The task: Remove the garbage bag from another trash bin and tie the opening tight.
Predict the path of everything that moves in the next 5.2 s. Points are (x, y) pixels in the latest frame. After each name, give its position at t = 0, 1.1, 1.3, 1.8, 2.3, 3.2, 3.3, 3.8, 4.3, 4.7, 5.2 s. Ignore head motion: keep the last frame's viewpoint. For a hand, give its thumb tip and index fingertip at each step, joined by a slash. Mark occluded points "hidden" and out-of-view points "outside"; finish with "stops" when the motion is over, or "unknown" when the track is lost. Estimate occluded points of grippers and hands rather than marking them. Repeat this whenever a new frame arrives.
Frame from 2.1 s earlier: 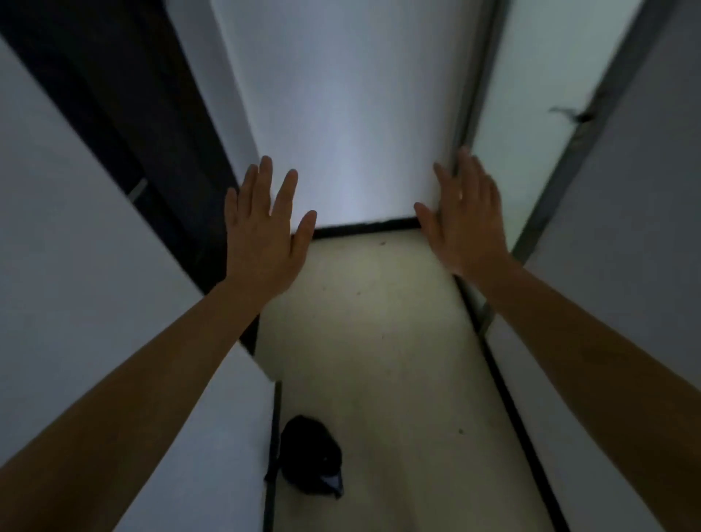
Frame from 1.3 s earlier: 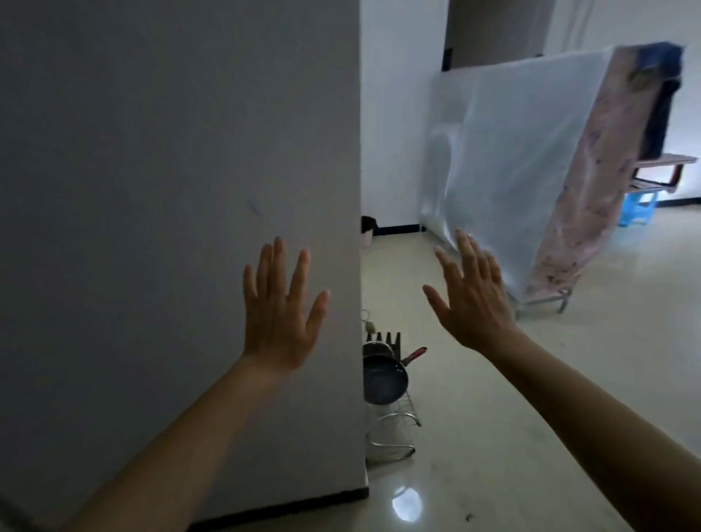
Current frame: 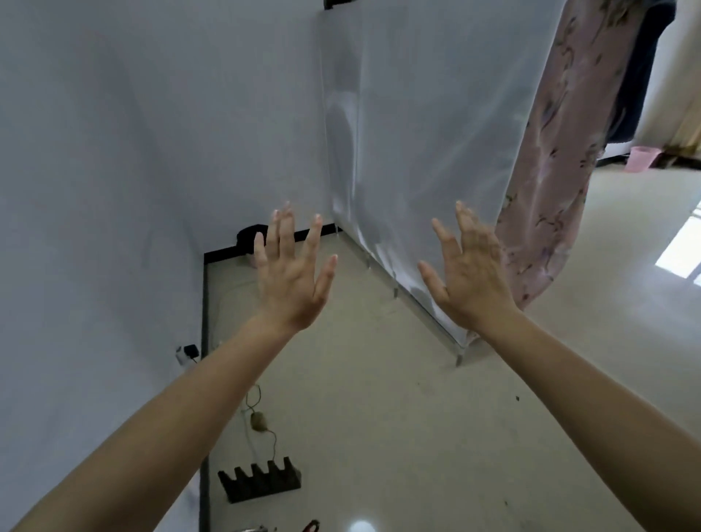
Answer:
black garbage bag: (249, 237) (249, 237) (249, 237) (249, 237) (249, 237) (255, 235) (254, 236) (245, 220) (248, 214) (245, 206) (246, 208)
left hand: (330, 255)/(314, 218) (257, 141)/(244, 132) (262, 140)/(250, 133) (239, 135)/(229, 127) (222, 167)/(212, 168) (242, 242)/(244, 244) (238, 243)/(239, 243) (234, 218)/(235, 220) (232, 211)/(234, 212) stops
right hand: (426, 262)/(440, 221) (295, 143)/(299, 126) (291, 141)/(295, 127) (265, 133)/(268, 125) (255, 161)/(262, 158) (270, 230)/(270, 235) (272, 233)/(272, 236) (257, 223)/(261, 223) (266, 218)/(265, 217) (262, 201)/(262, 208) (266, 210)/(268, 214)

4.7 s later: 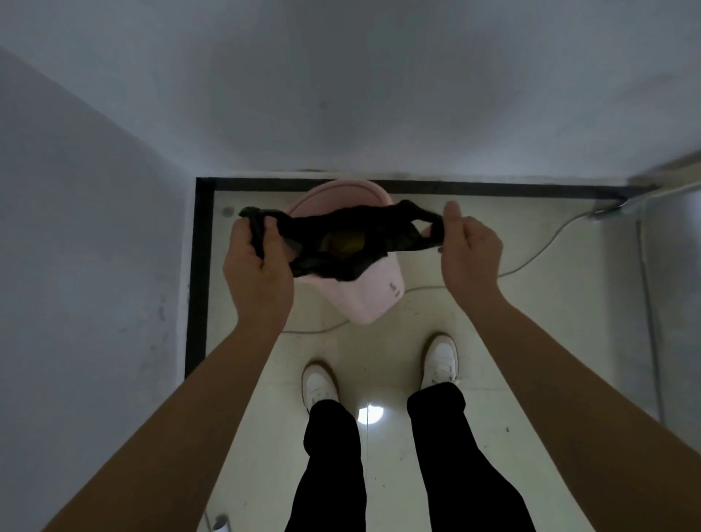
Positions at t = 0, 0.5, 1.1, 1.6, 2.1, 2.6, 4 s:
black garbage bag: (344, 241) (344, 248) (366, 238) (399, 244) (441, 278) (460, 277) (365, 236)
pink plastic trash bin: (356, 269) (356, 269) (356, 269) (356, 269) (356, 269) (356, 269) (352, 222)
left hand: (268, 221)/(277, 230) (265, 246)/(271, 263) (290, 264)/(300, 279) (361, 212)/(322, 235) (367, 275)/(380, 273) (469, 213)/(469, 230) (308, 252)/(307, 247)
right hand: (451, 204)/(430, 236) (447, 278)/(446, 299) (426, 290)/(426, 282) (449, 347)/(429, 335) (458, 309)/(471, 318) (444, 309)/(459, 296) (397, 245)/(390, 240)

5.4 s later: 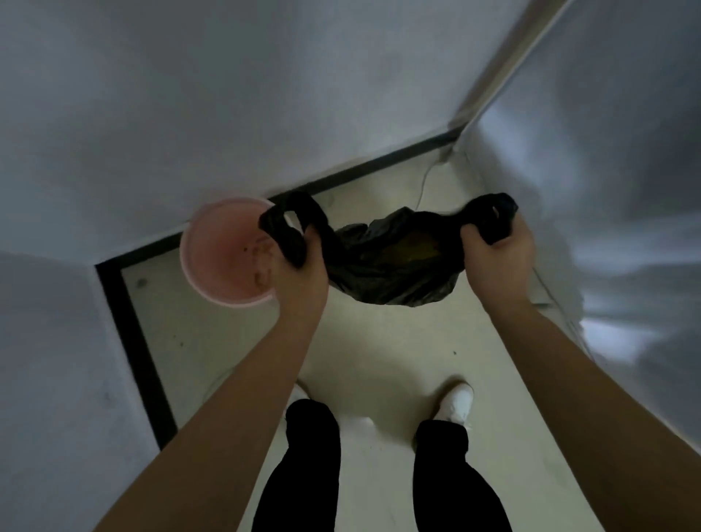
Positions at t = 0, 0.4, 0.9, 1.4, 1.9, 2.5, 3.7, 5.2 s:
black garbage bag: (394, 257) (418, 304) (437, 286) (421, 283) (422, 289) (405, 306) (411, 315) (388, 313)
left hand: (315, 230)/(316, 233) (383, 303)/(374, 294) (402, 268)/(379, 263) (414, 246)/(395, 240) (407, 285)/(402, 276) (389, 279)/(391, 284) (410, 298)/(416, 307) (370, 308)/(370, 302)
right hand: (469, 226)/(477, 223) (465, 296)/(461, 294) (463, 290)/(491, 278) (436, 277)/(465, 258) (442, 287)/(441, 287) (421, 308)/(424, 311) (420, 275)/(415, 280) (389, 324)/(392, 325)

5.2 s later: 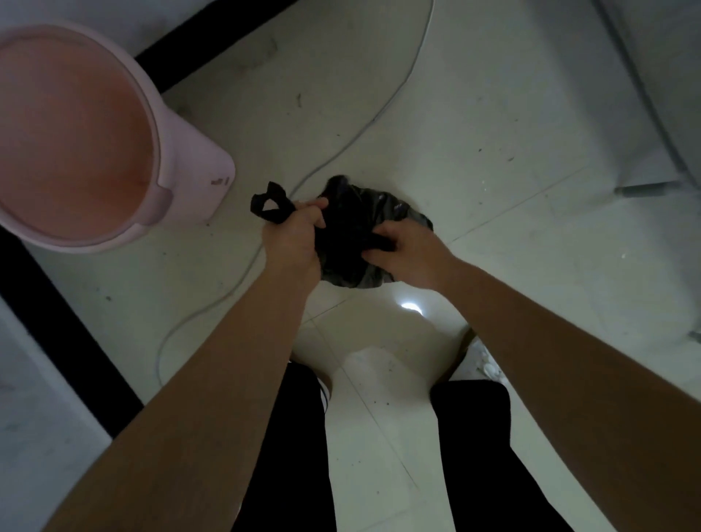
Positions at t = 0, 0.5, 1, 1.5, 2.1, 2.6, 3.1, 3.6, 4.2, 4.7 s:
black garbage bag: (359, 233) (369, 246) (349, 221) (349, 210) (364, 184) (371, 218) (385, 182) (393, 150) (392, 165) (394, 170)
left hand: (323, 227)/(319, 217) (352, 219)/(359, 212) (275, 221)/(291, 237) (327, 228)/(313, 228) (333, 150)/(351, 158) (356, 209)/(343, 168) (366, 162)/(366, 129) (386, 120)/(396, 83) (362, 66)/(393, 96) (377, 108)/(392, 115)
right hand: (364, 251)/(371, 253) (378, 178)/(379, 186) (492, 200)/(496, 206) (399, 186)/(433, 195) (400, 150)/(399, 156) (398, 198)/(405, 205) (407, 146)/(417, 154) (412, 111)/(424, 114) (403, 134)/(404, 132) (435, 94)/(424, 87)

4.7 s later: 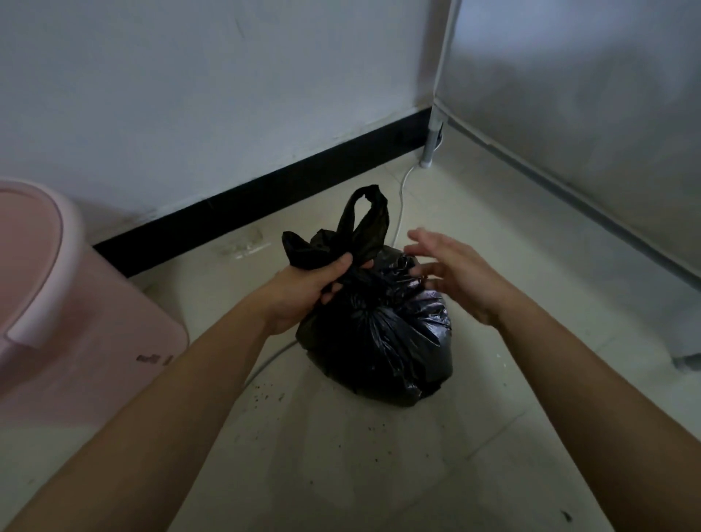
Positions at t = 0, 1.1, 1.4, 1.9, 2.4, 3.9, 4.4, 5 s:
black garbage bag: (378, 327) (360, 298) (358, 301) (371, 349) (365, 359) (356, 330) (358, 325) (378, 328)
left hand: (350, 254)/(370, 265) (349, 271)/(308, 264) (346, 287)/(312, 262) (339, 267)/(323, 266) (332, 264)/(336, 257) (332, 236)/(350, 264) (322, 238)/(334, 256) (340, 305)/(324, 286)
right hand: (414, 233)/(403, 239) (416, 269)/(411, 273) (414, 262)/(408, 219) (374, 308)/(373, 294) (355, 322)/(370, 311) (387, 272)/(393, 274) (389, 261)/(392, 266) (406, 312)/(409, 308)

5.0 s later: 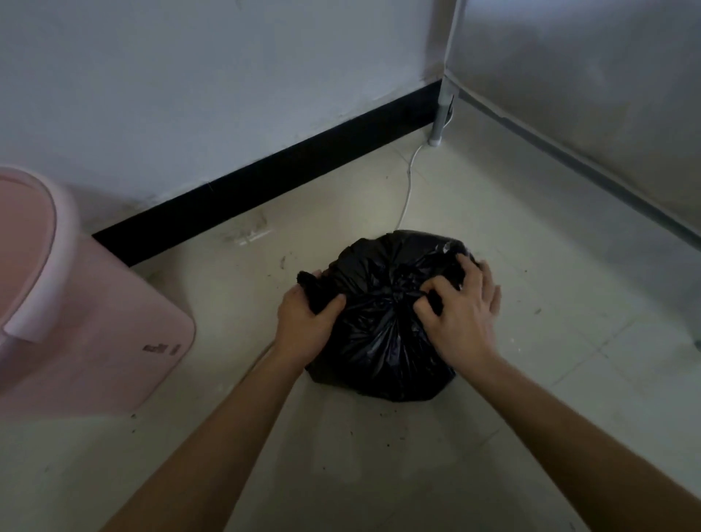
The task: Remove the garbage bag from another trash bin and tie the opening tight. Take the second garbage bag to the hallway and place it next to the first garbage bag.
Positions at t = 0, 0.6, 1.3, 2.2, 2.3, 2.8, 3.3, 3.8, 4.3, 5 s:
black garbage bag: (389, 316) (414, 139) hidden hidden hidden hidden hidden hidden hidden hidden
left hand: (350, 292)/(333, 274) (296, 125)/(294, 131) unknown
right hand: (418, 298)/(421, 295) (503, 109)/(509, 92) unknown

